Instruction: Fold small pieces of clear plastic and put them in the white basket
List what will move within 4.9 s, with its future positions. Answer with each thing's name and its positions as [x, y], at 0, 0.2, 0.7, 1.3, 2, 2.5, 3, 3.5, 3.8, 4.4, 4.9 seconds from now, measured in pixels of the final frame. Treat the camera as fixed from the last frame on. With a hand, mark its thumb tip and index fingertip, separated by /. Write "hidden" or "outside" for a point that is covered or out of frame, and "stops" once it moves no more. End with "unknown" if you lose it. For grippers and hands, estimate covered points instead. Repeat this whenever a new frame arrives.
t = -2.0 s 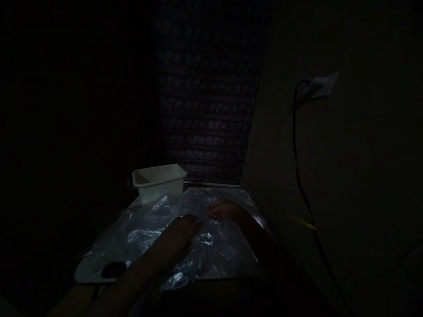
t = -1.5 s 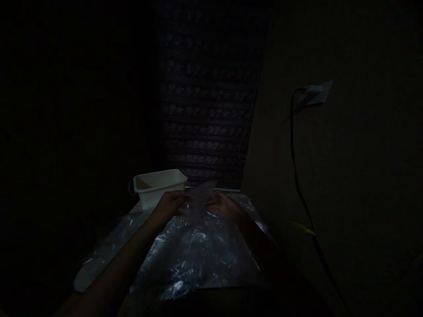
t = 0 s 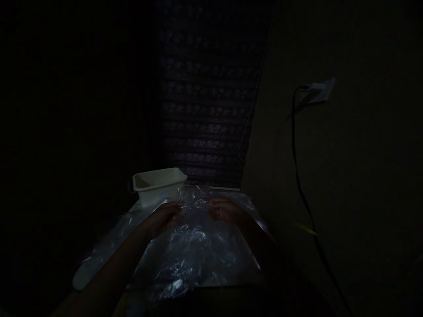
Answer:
small clear plastic piece: [194, 203] [194, 205] [194, 206] [197, 210] [199, 214] [202, 211] [200, 206] [201, 208] [204, 212] [204, 221] [200, 219]
left hand: [182, 212]/[181, 211] [182, 211]/[180, 211] [181, 210]/[181, 210] [182, 211]/[185, 208] [188, 209]/[186, 200] [191, 209]/[190, 211] [196, 206]/[194, 207] [194, 206]/[192, 207] [191, 206]/[190, 207] [195, 201]/[197, 204] [194, 199]/[195, 203]
right hand: [212, 205]/[207, 203] [212, 205]/[209, 205] [211, 204]/[209, 203] [213, 206]/[211, 204] [211, 209]/[210, 200] [213, 204]/[212, 204] [203, 197]/[202, 199] [206, 197]/[206, 199] [207, 195]/[208, 202] [203, 202]/[204, 205] [204, 209]/[204, 212]

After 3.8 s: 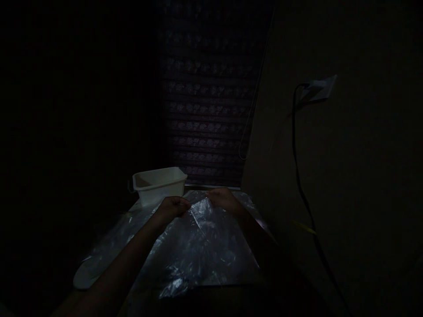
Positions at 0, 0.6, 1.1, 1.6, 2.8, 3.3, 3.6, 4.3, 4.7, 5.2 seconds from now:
small clear plastic piece: [203, 211] [203, 220] [199, 218] [197, 213] [192, 190] [195, 191] [196, 191] [195, 191] [201, 199] [204, 195]
left hand: [190, 205]/[189, 207] [193, 200]/[196, 203] [193, 198]/[194, 202] [197, 197]/[198, 201] [175, 182]/[176, 182] [177, 183]/[177, 184] [178, 183]/[178, 184] [179, 185]/[178, 183] [200, 207]/[194, 196] [202, 202]/[189, 190]
right hand: [206, 194]/[207, 201] [202, 202]/[203, 204] [202, 208]/[203, 211] [200, 211]/[206, 215] [207, 195]/[206, 197] [216, 184]/[215, 186] [217, 188]/[215, 186] [211, 192]/[211, 193] [216, 188]/[217, 189] [208, 191]/[204, 194]

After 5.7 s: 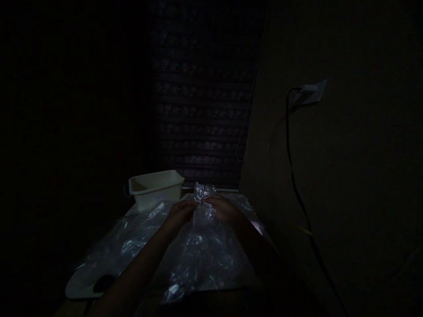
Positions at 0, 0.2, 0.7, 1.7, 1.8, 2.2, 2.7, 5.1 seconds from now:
small clear plastic piece: [204, 202] [202, 204] [199, 203] [199, 207] [199, 208] [199, 207] [201, 202] [188, 193]
white plastic basket: [156, 188] [156, 188] [156, 188] [156, 188] [156, 188] [156, 188] [156, 188] [163, 181]
left hand: [196, 204]/[197, 206] [196, 207]/[195, 209] [194, 205]/[193, 209] [188, 206]/[191, 201] [187, 206]/[191, 203] [193, 207]/[193, 199] [196, 203]/[194, 207] [147, 192]/[140, 188]
right hand: [204, 200]/[203, 201] [203, 204]/[201, 203] [203, 207]/[204, 207] [206, 204]/[203, 200] [208, 204]/[203, 199] [205, 197]/[200, 199] [204, 194]/[203, 198] [191, 187]/[190, 188]

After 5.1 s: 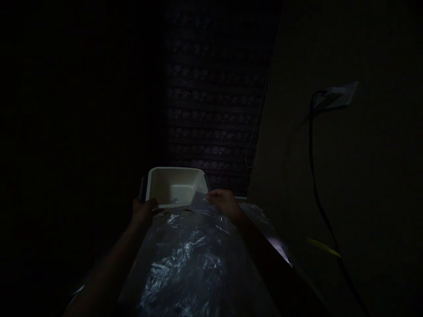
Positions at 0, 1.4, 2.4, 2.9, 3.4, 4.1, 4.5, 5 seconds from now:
white plastic basket: [176, 188] [217, 191] hidden hidden [172, 196] stops
clear plastic piece: hidden hidden hidden hidden hidden [213, 196] [191, 198] [158, 175]
left hand: [158, 201]/[151, 196] [189, 211]/[183, 200] unknown
right hand: [207, 197]/[206, 198] [208, 196]/[210, 194] [215, 177]/[212, 177] [216, 198]/[212, 200] unknown

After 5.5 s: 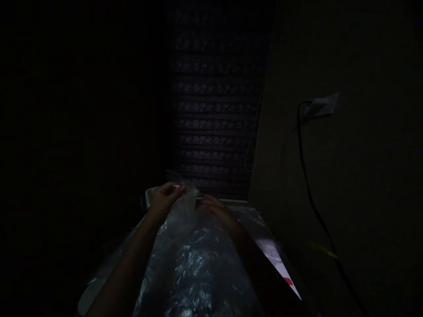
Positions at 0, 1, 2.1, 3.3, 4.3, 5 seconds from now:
clear plastic piece: [183, 201] [204, 226] [210, 226] [200, 228] [202, 221] [204, 214]
left hand: [184, 188]/[181, 191] [200, 205]/[197, 209] [189, 226]/[196, 220] unknown
right hand: [205, 206]/[201, 197] [217, 207]/[215, 203] [227, 214]/[230, 204] [226, 215]/[227, 205] [205, 215]/[205, 223] [217, 207]/[215, 215]

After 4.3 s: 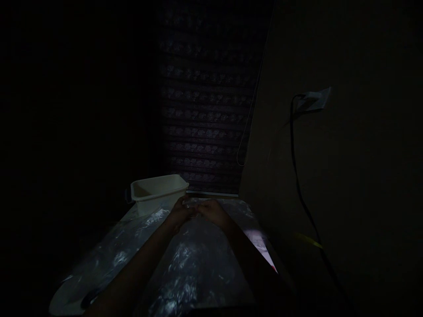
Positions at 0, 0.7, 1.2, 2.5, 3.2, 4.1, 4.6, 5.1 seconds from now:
clear plastic piece: [194, 213] [197, 205] [205, 221] [191, 219] [192, 207] [199, 215] [198, 217] [198, 219]
left hand: [197, 209]/[189, 197] [183, 185]/[179, 177] [187, 208]/[185, 203] [180, 218]/[180, 202] [175, 196]/[175, 191] [182, 222]/[182, 214] [181, 215]/[180, 216] [184, 222]/[182, 212]
right hand: [197, 207]/[197, 215] [211, 199]/[208, 206] [222, 215]/[221, 218] [198, 235]/[191, 210] [206, 200]/[206, 196] [213, 218]/[213, 205] [213, 219]/[213, 204] [211, 213]/[213, 204]

